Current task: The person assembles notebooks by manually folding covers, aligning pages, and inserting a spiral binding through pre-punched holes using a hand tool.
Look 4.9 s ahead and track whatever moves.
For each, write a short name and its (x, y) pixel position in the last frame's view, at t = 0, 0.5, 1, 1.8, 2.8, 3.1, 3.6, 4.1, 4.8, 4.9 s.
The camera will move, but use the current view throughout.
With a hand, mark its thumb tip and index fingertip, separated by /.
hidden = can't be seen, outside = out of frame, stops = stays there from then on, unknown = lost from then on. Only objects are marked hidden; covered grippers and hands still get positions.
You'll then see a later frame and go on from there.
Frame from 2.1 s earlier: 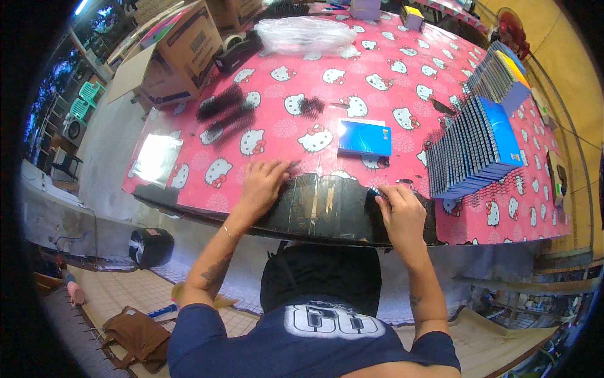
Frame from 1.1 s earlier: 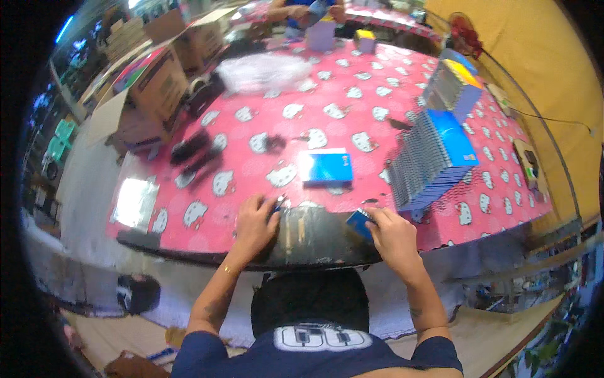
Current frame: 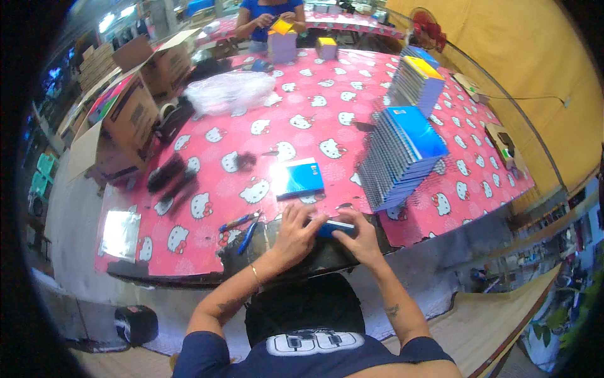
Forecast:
blue notebook: (332, 229) (331, 231) (330, 231) (328, 238) (327, 241) (328, 242) (330, 235) (328, 239) stops
black spiral coil: hidden (175, 192) (281, 224) (283, 226) (286, 227) (288, 229) (293, 213) (294, 227) (307, 226) (313, 224)
left hand: (315, 225)/(322, 211) (194, 187)/(188, 181) (292, 231)/(289, 220) (301, 233)/(302, 225) (304, 238)/(306, 227) (305, 239)/(307, 229) (316, 244)/(302, 207) (303, 234)/(304, 222) (322, 247)/(302, 207) (329, 267)/(316, 227)
right hand: (336, 234)/(343, 209) (339, 234)/(344, 226) (337, 235)/(336, 227) (336, 240)/(335, 232) (337, 243)/(335, 236) (337, 244)/(335, 236) (337, 237)/(339, 227) (329, 244)/(328, 234) (326, 244)/(324, 235) (330, 243)/(329, 234)

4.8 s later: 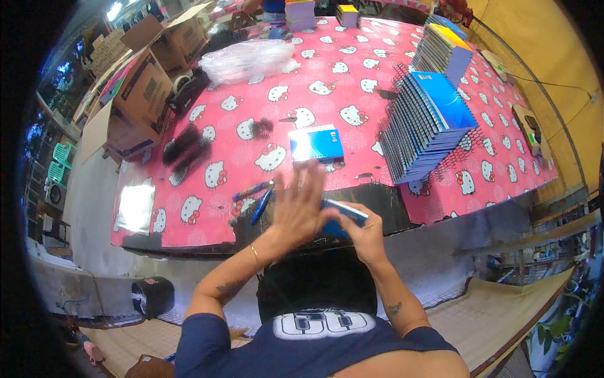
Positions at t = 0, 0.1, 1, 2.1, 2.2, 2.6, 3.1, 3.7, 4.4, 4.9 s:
blue-handled pliers: (259, 197) (259, 197) (259, 197) (259, 197) (259, 197) (259, 197) (259, 197) (257, 193) (302, 208) (260, 204)
blue notebook: (342, 217) (340, 213) (347, 218) (333, 205) (331, 206) (339, 200) (330, 207) (326, 205) (328, 201) (348, 211)
black spiral coil: (319, 198) (326, 196) (333, 208) (325, 192) (321, 192) (343, 191) (325, 199) (322, 196) (323, 192) (348, 207)
left hand: (335, 220)/(314, 177) (342, 242)/(329, 199) (348, 231)/(344, 196) (360, 247)/(355, 204) (364, 240)/(356, 196) (350, 229)/(339, 200) (322, 205)/(319, 184) (278, 206)/(271, 183) (302, 212)/(308, 204) (332, 209)/(342, 193)
right hand: (339, 217)/(338, 208) (343, 216)/(343, 206) (341, 221)/(338, 209) (347, 214)/(343, 206) (347, 216)/(342, 206) (335, 225)/(344, 192) (334, 206)/(331, 194) (331, 200)/(333, 191) (331, 198)/(333, 191) (365, 182)/(365, 170)

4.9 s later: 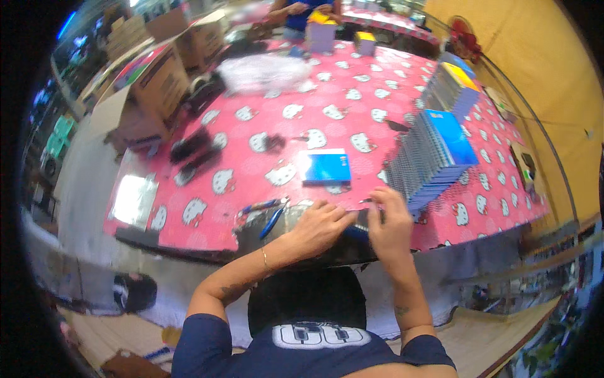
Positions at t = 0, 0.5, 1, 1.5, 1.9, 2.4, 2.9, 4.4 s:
blue notebook: (357, 231) (457, 139) stops
blue notebook: (326, 167) (326, 167) (326, 167) (326, 167) (335, 171) (353, 224) stops
black spiral coil: (359, 227) (440, 136) stops
left hand: (341, 227)/(353, 213) (450, 131)/(439, 112) (460, 118)/(445, 101) (439, 109)/(431, 105) (352, 171)/(356, 158) (339, 215)/(354, 205) (266, 173)/(261, 153) (294, 201)/(298, 191)
right hand: (378, 205)/(379, 194) (471, 165)/(478, 151) (474, 166)/(487, 151) (441, 130)/(450, 127) (406, 223)/(419, 209) (363, 228)/(379, 210) (365, 232)/(367, 223) (360, 230)/(358, 220)

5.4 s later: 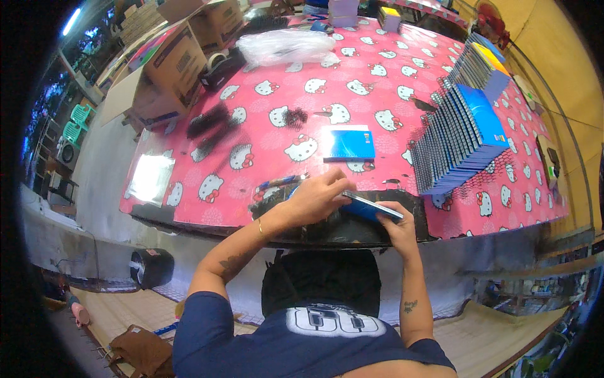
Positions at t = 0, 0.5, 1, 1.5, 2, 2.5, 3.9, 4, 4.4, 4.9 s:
blue-handled pliers: (281, 183) (281, 183) (281, 183) (281, 183) (281, 183) (281, 183) (281, 183) (293, 187) (344, 217) (310, 197)
blue notebook: (370, 207) (374, 212) (371, 215) (370, 214) (363, 215) (360, 214) (362, 203) (358, 201) (359, 202) (364, 202)
black spiral coil: (330, 188) (331, 184) (341, 193) (347, 192) (347, 202) (354, 204) (365, 194) (361, 191) (362, 191) (367, 194)
left hand: (350, 201)/(352, 188) (354, 217)/(354, 185) (347, 203)/(351, 188) (361, 253)/(359, 211) (360, 259)/(359, 220) (364, 262)/(365, 224) (316, 190)/(312, 168) (293, 191)/(290, 172) (330, 205)/(343, 209) (314, 203)/(318, 186)
right hand: (377, 216)/(376, 206) (376, 215)/(377, 203) (376, 219)/(376, 207) (375, 219)/(375, 206) (366, 223)/(364, 211) (364, 224)/(363, 208) (369, 200)/(374, 193) (364, 198)/(369, 191) (365, 196)/(369, 190) (377, 207)/(379, 195)

